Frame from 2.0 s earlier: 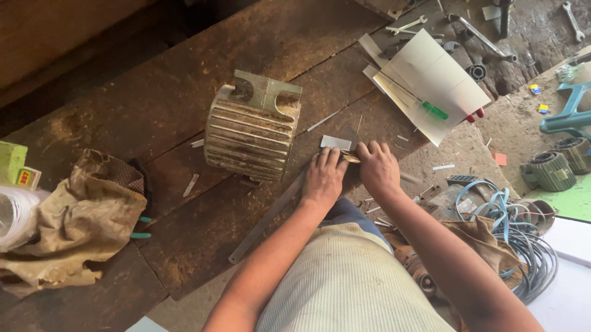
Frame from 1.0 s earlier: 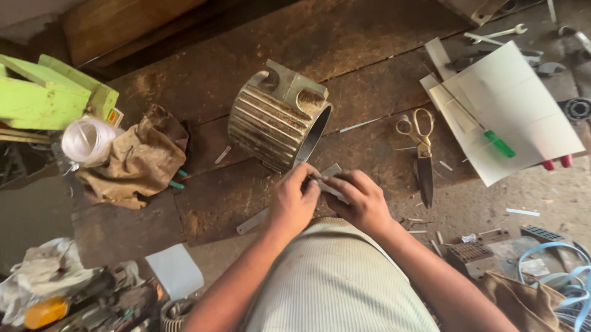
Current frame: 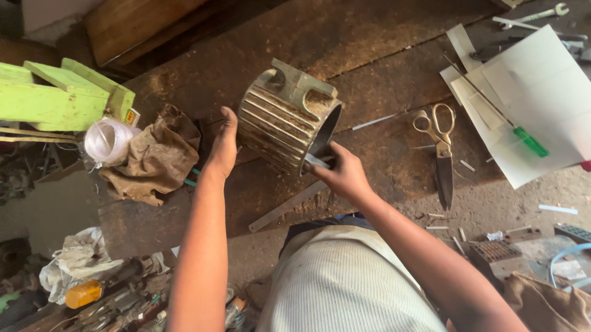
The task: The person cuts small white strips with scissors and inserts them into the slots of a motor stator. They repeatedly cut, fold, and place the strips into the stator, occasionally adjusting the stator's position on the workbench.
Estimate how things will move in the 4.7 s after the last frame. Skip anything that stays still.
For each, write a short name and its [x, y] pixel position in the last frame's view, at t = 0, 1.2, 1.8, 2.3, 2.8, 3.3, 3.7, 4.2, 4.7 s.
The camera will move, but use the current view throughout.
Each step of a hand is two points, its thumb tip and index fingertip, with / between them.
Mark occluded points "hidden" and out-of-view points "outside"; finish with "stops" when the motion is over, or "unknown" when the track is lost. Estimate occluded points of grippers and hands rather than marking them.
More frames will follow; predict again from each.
small white insulation strip: hidden hidden [374, 129] [366, 199] [363, 207] [355, 213] [352, 227] [351, 215] [354, 220]
left hand: [229, 111]/[235, 110] [230, 109]/[236, 104] [228, 122]/[237, 127] [363, 197]/[364, 179] [362, 193]/[369, 187] [357, 204]/[358, 196] [349, 224]/[351, 216] [350, 224]/[354, 198] [353, 217]/[354, 212]
right hand: [313, 166]/[320, 157] [345, 159]/[353, 149] [366, 160]/[372, 141] [378, 197]/[373, 184] [372, 214]/[372, 205] [367, 207]/[371, 199] [363, 229]/[367, 221] [376, 225]/[380, 212] [364, 226]/[367, 217]

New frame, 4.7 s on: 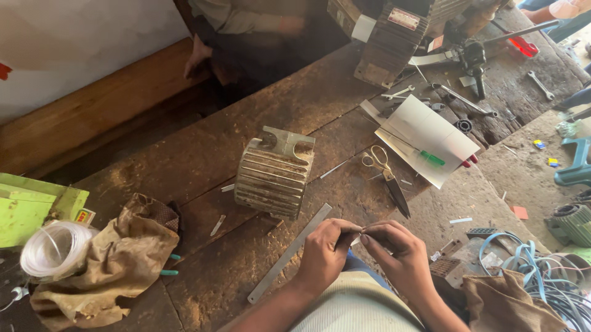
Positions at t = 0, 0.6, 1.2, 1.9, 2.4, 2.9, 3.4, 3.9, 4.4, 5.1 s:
brass-handled scissors: [388, 173] [388, 173] [388, 173] [388, 173] [388, 173] [382, 193] [381, 194] [390, 200] [402, 198] [383, 199]
small white insulation strip: [356, 238] [354, 233] [356, 240] [366, 240] [374, 187] [349, 184] [349, 183] [351, 179] [370, 197] [344, 188]
left hand: [356, 235]/[356, 229] [352, 225]/[352, 221] [352, 229]/[356, 224] [362, 225]/[362, 222] [370, 184]/[366, 181] [357, 211]/[358, 199] [357, 210]/[358, 198] [363, 197]/[369, 193] [367, 191]/[362, 188] [352, 213]/[356, 200]
right hand: [365, 241]/[364, 233] [364, 234]/[362, 225] [363, 243]/[361, 231] [373, 232]/[370, 223] [381, 188]/[384, 186] [371, 197]/[374, 190] [376, 204]/[370, 189] [371, 187]/[372, 194] [375, 193]/[374, 188] [371, 197]/[371, 189]

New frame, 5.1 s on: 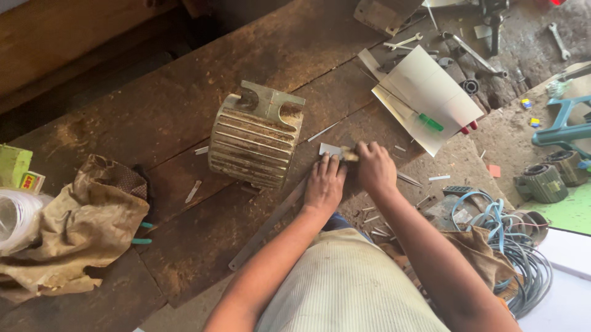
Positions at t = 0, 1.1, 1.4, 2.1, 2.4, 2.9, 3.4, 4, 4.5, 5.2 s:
ribbed metal motor stator: [256, 136] [256, 136] [256, 136] [261, 166] [243, 182] [244, 182] [242, 183] [240, 189] [241, 186] [245, 177]
brass-handled scissors: [372, 164] [376, 136] stops
small white insulation strip: [331, 150] [346, 159] [339, 168] [357, 166] [307, 180] [277, 189] [274, 189] hidden hidden hidden
left hand: [339, 177]/[343, 163] [333, 158]/[335, 150] [323, 162]/[321, 155] [290, 150]/[271, 151] [254, 188]/[241, 179] [258, 193]/[243, 181] [256, 206]/[240, 188] [249, 222]/[233, 198] [247, 219]/[232, 195] [260, 181]/[245, 169]
right hand: [360, 160]/[359, 152] [345, 174]/[351, 147] [334, 174]/[335, 152] [351, 170]/[354, 154] [303, 189]/[302, 172] [273, 190]/[272, 184] [283, 195]/[284, 188] [273, 199]/[269, 192] [301, 200]/[287, 188] [401, 92]/[399, 72]

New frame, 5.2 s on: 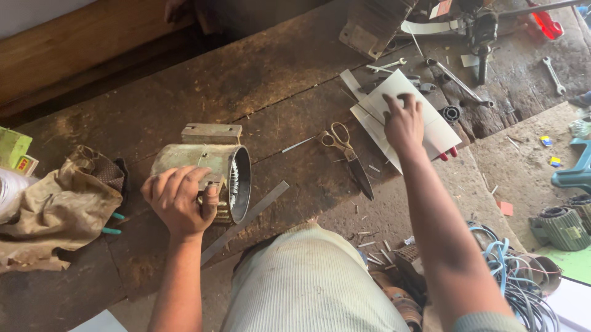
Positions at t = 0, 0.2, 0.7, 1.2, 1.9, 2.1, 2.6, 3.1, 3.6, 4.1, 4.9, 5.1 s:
ribbed metal motor stator: [203, 177] [203, 176] [203, 176] [201, 129] stops
small white insulation strip: hidden hidden [374, 90] [298, 203] [281, 223] [288, 225] [293, 231] [297, 218] [292, 217] [288, 222] [300, 215] [299, 215]
left hand: [215, 182]/[206, 170] [215, 181]/[206, 169] [218, 173]/[208, 164] [257, 162]/[248, 150] [283, 211]/[287, 205] [293, 212]/[295, 207] [288, 215]/[289, 212] [294, 224]/[295, 201] [289, 215]/[291, 207] [287, 217]/[288, 212] [295, 214]/[296, 205] [294, 214]/[294, 204]
right hand: [386, 114]/[384, 94] [375, 106]/[374, 76] [380, 80]/[386, 67] [312, 192]/[314, 181] [295, 222]/[291, 214] [299, 217]/[305, 214] [304, 223]/[301, 214] [309, 219]/[313, 212] [305, 224]/[304, 213] [301, 230]/[299, 220] [308, 218]/[311, 212] [307, 217]/[310, 212]

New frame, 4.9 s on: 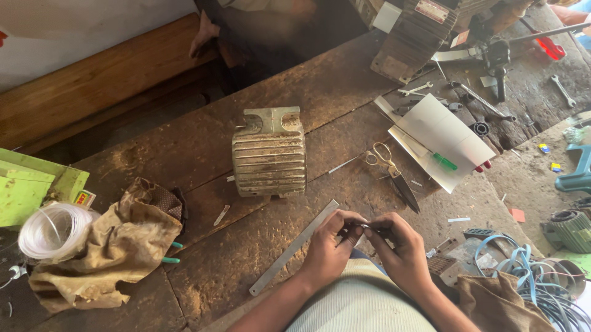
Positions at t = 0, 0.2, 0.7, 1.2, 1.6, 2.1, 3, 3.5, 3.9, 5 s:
brass-handled scissors: [393, 170] [393, 170] [393, 170] [393, 170] [393, 170] [394, 183] [395, 191] [390, 205] [398, 198] [389, 188]
small white insulation strip: [363, 231] [363, 231] [362, 237] [364, 246] [374, 207] [351, 191] [355, 180] [372, 188] [377, 205] [353, 180]
left hand: [361, 230]/[362, 221] [360, 230]/[361, 221] [363, 231]/[363, 222] [364, 230]/[363, 224] [370, 209]/[372, 199] [358, 216]/[360, 203] [363, 202]/[365, 191] [377, 210]/[378, 205] [374, 192]/[373, 192] [361, 206]/[362, 190]
right hand: [369, 233]/[371, 228] [368, 233]/[370, 227] [370, 234]/[372, 227] [373, 236]/[374, 228] [383, 205]/[383, 201] [386, 181]/[389, 172] [386, 189]/[380, 178] [381, 191]/[375, 194] [381, 196]/[385, 191] [382, 193]/[377, 181]

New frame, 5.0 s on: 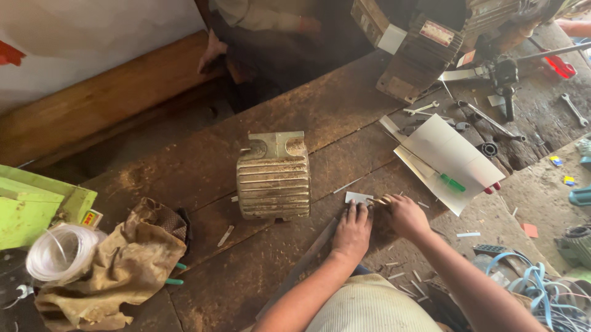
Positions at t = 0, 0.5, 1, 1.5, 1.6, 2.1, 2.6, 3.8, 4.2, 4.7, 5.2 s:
ribbed metal motor stator: [273, 178] [273, 178] [273, 178] [273, 178] [273, 178] [276, 199] [279, 215] [275, 216] [254, 216] [258, 214] [268, 211]
brass-handled scissors: [395, 207] [393, 194] [393, 187] stops
small white insulation strip: [358, 198] [354, 198] [383, 204] [386, 213] [392, 211] [360, 216] [301, 228] [296, 230] hidden hidden hidden
left hand: [367, 225]/[367, 208] [367, 220]/[370, 213] [372, 200]/[375, 190] [367, 192]/[367, 190] [340, 144]/[334, 137] [286, 155]/[275, 170] [265, 224]/[266, 217] [248, 233]/[237, 218] [215, 246]/[211, 236] [214, 238]/[220, 225] [227, 231]/[237, 229]
right hand: [388, 212]/[383, 199] [386, 193]/[387, 182] [377, 218]/[385, 194] [381, 219]/[385, 203] [387, 215]/[391, 202] [357, 222]/[357, 210] [303, 231]/[301, 223] [303, 238]/[305, 228] [298, 235]/[298, 228] [307, 245]/[292, 231] [325, 250]/[319, 241]

